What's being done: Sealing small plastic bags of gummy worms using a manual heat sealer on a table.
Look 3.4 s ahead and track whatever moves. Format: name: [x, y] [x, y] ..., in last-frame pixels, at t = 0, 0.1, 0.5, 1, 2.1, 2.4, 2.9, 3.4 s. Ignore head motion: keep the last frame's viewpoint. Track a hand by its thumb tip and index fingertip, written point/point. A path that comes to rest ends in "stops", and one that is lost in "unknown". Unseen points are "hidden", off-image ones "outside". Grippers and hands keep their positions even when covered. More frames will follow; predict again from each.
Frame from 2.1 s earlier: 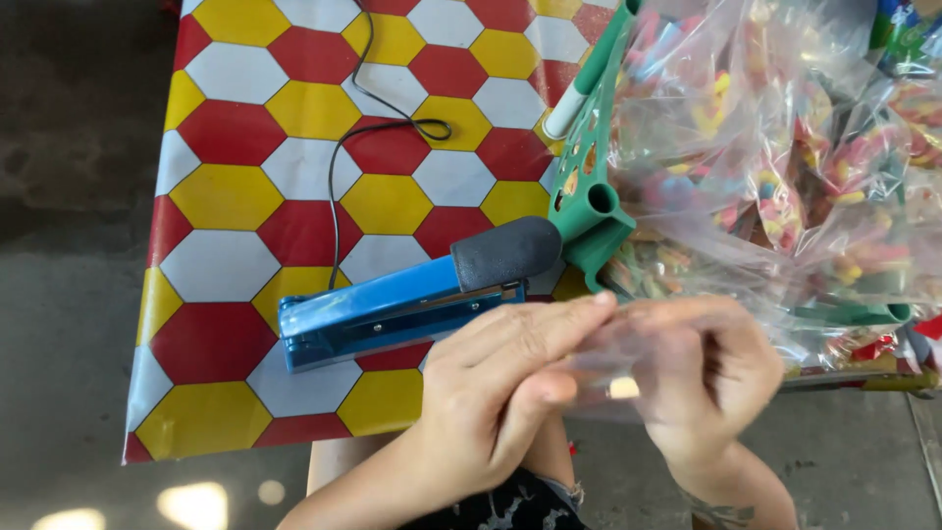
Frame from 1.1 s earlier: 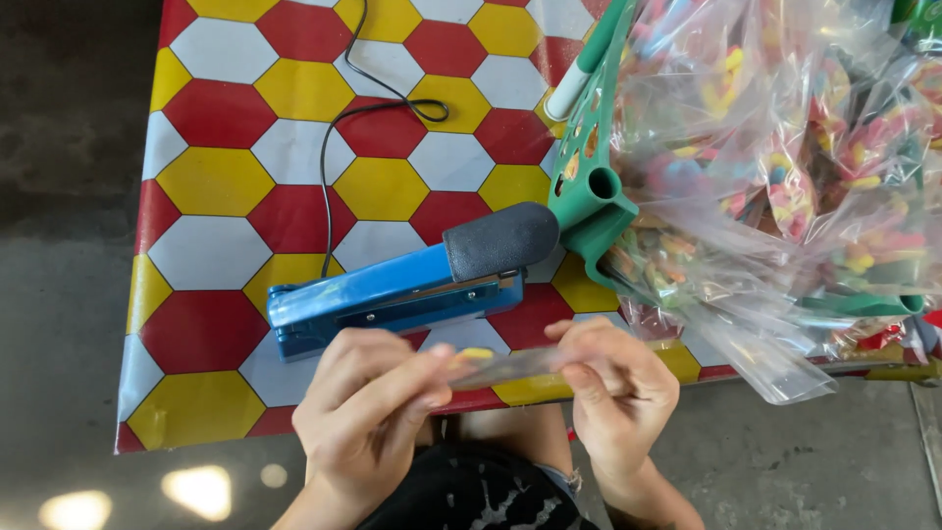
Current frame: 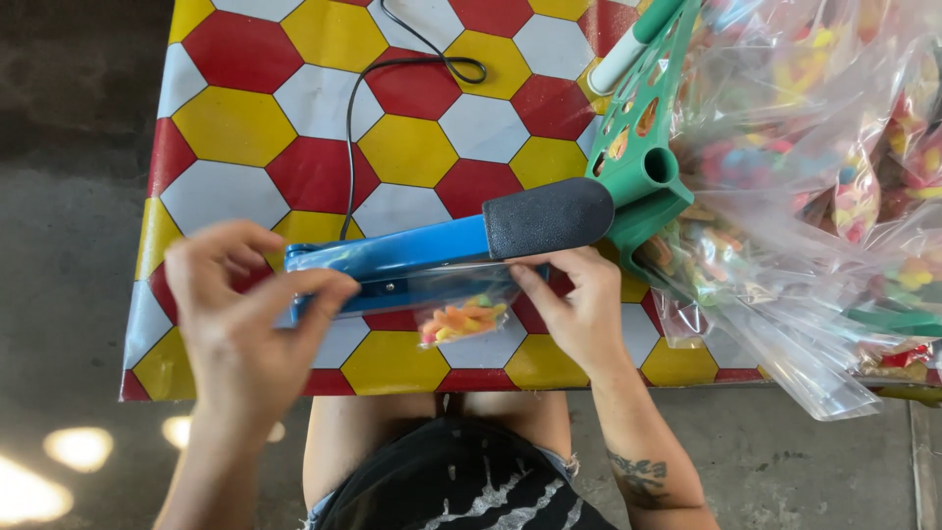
clear bag of orange and yellow gummy worms: [462, 306] [464, 304] [467, 310] [441, 312] stops
left hand: [352, 273]/[334, 268] [346, 209]/[335, 209] [446, 256]/[469, 236] [413, 256]/[433, 231] [379, 213]/[435, 241] [379, 219]/[439, 243] [418, 215]/[425, 203] [280, 282]/[321, 241]
right hand: [514, 269]/[513, 265] [513, 261]/[514, 250] [514, 254]/[514, 254] [498, 236]/[499, 240] [572, 217]/[549, 215] [576, 230]/[528, 213] [575, 238]/[539, 218] [578, 236]/[544, 213]

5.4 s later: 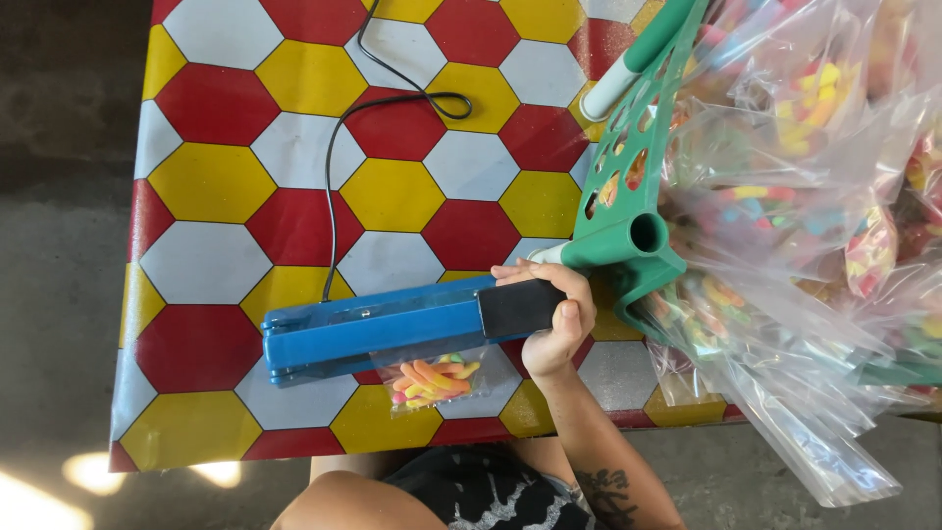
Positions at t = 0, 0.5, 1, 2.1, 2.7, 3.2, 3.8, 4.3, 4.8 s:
clear bag of orange and yellow gummy worms: [431, 375] [431, 375] [431, 375] [431, 375] [431, 375] [411, 373] [432, 372] stops
right hand: [579, 305]/[528, 272] [579, 303]/[530, 271] [572, 304]/[535, 272] [581, 297]/[531, 269] [535, 333]/[541, 285] [409, 375]/[408, 323] [478, 352]/[487, 301] [485, 301]/[486, 302] [468, 347]/[465, 337]

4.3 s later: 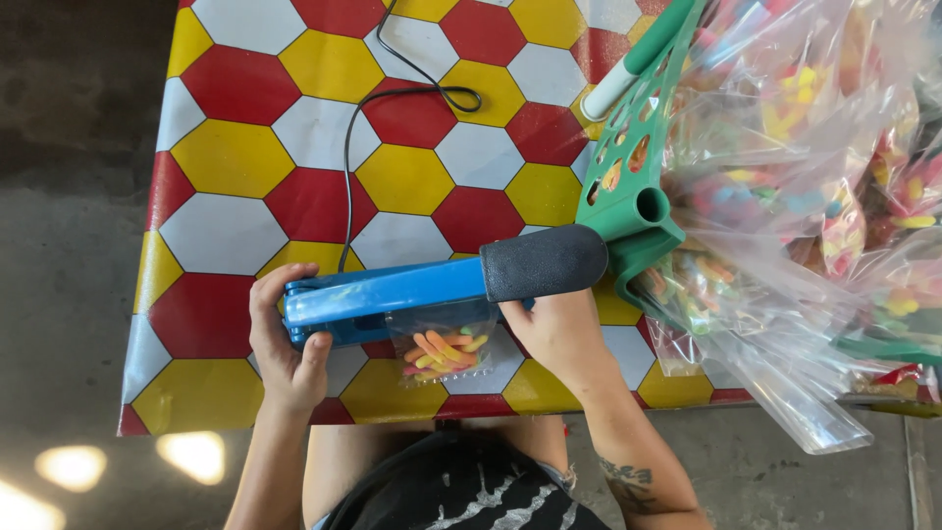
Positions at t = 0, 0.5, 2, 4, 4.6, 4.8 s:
clear bag of pink and yellow gummies: hidden hidden hidden [646, 414] [546, 363] [530, 372]
left hand: [324, 341]/[298, 271] [338, 351]/[270, 279] [374, 421]/[365, 385] [591, 465]/[578, 290] [490, 440]/[496, 338] [468, 385]/[496, 356]
right hand: [494, 276]/[495, 278] [480, 315]/[477, 306] outside outside [668, 355]/[590, 341] [664, 384]/[597, 357]

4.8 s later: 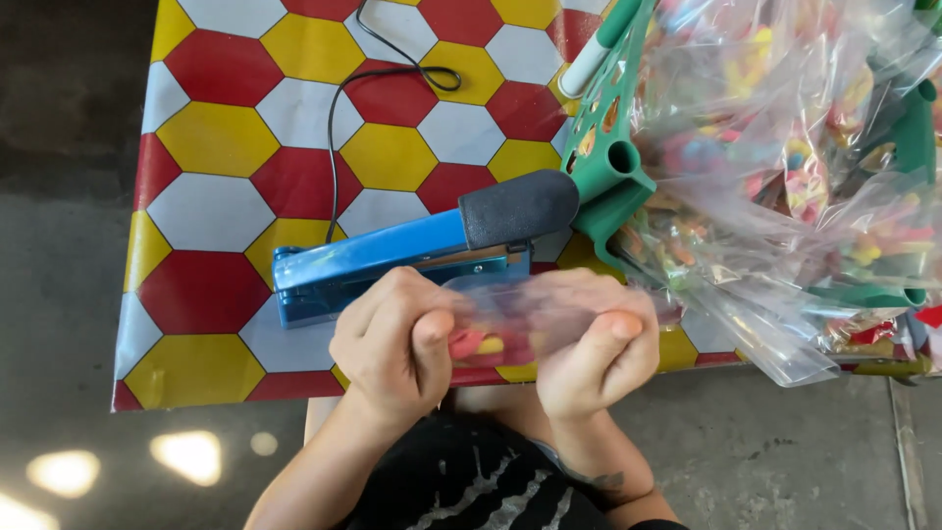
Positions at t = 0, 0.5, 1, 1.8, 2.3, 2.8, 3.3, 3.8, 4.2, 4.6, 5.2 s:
blue heat sealer with black handle: [419, 247] [419, 247] [419, 247] [419, 247] [419, 247] [419, 247] [419, 247] [419, 247] [413, 265] stops
clear bag of pink and yellow gummies: [508, 321] [488, 322] [453, 319] [441, 304] [445, 302] [437, 305] [432, 304] [431, 309] stops
left hand: [446, 327]/[475, 308] [433, 343]/[399, 326] [410, 351]/[404, 323] [363, 210]/[360, 193] [435, 261]/[452, 237] [405, 254]/[413, 234] [399, 261]/[411, 239] [389, 241]/[406, 246] [367, 224]/[410, 253] [383, 202]/[417, 208] [323, 268]/[327, 249]
right hand: [634, 324]/[573, 309] [582, 324]/[611, 313] [494, 338]/[494, 315] [486, 256]/[486, 253] [490, 254]/[487, 241] [486, 242]/[483, 244] [473, 235]/[478, 236] [485, 259]/[524, 152] [546, 218]/[514, 213] [560, 228]/[517, 214] [563, 227]/[511, 214]

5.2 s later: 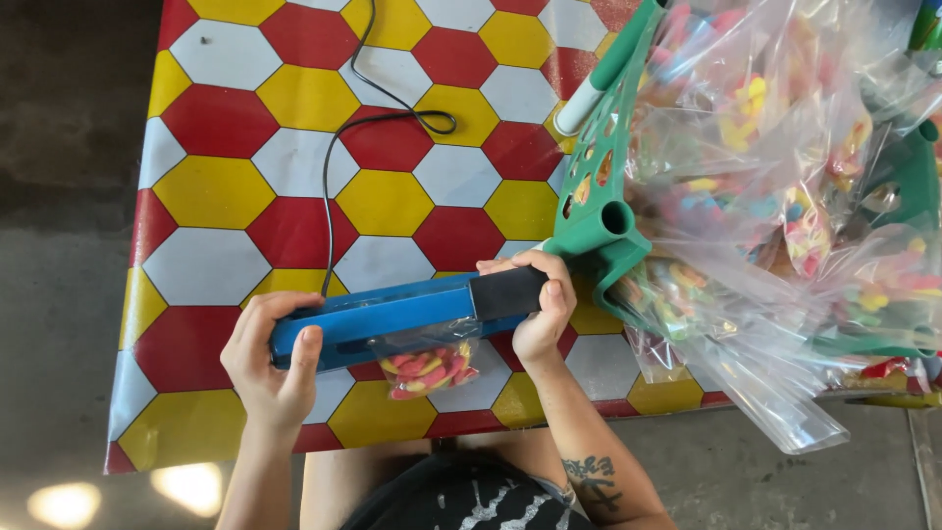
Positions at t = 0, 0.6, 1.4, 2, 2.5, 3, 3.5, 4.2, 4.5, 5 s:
clear bag of pink and yellow gummies: [427, 362] [427, 362] [427, 362] [427, 362] [427, 362] [427, 362] [427, 362] [406, 365] [426, 357] [428, 357]
left hand: [310, 326]/[316, 303] [287, 323]/[315, 304] [290, 326]/[315, 305] [290, 326]/[315, 305] [290, 326]/[315, 305] [290, 325]/[316, 304] [267, 331]/[313, 308] [259, 332]/[309, 315] [262, 328]/[310, 314] [266, 326]/[312, 314]
right hand: [554, 279]/[503, 263] [561, 281]/[513, 270] [560, 280]/[514, 269] [561, 281]/[514, 270] [566, 285]/[515, 271] [562, 279]/[513, 266] [589, 296]/[550, 254] [410, 355]/[419, 321] [486, 334]/[488, 299] [481, 287]/[476, 253]

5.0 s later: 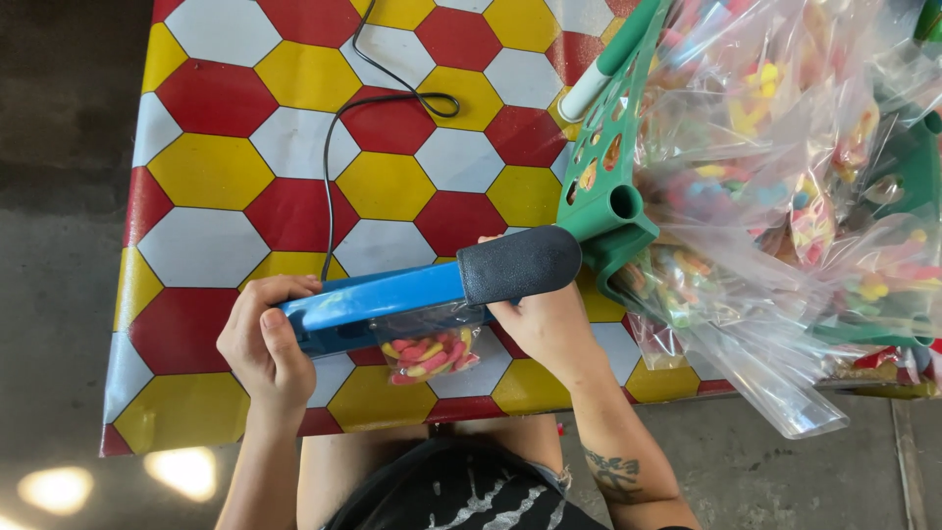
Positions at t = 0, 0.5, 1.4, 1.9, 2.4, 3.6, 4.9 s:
clear bag of pink and yellow gummies: [430, 346] [428, 345] [796, 303] hidden hidden hidden hidden
clear bag of pink, yellow and blue gummies: hidden hidden hidden hidden [823, 362] [445, 335] [423, 349]
left hand: [265, 312]/[311, 301] [267, 319]/[281, 279] [384, 420]/[366, 387] [393, 391]/[384, 367] [525, 486]/[504, 391] [405, 371]/[398, 344] [386, 286]/[396, 273]
right hand: [484, 276]/[480, 241] [467, 321]/[468, 320] [751, 414]/[698, 387] [874, 95]/[894, 86] [804, 275]/[818, 287] [492, 345]/[490, 319] [469, 275]/[470, 284]

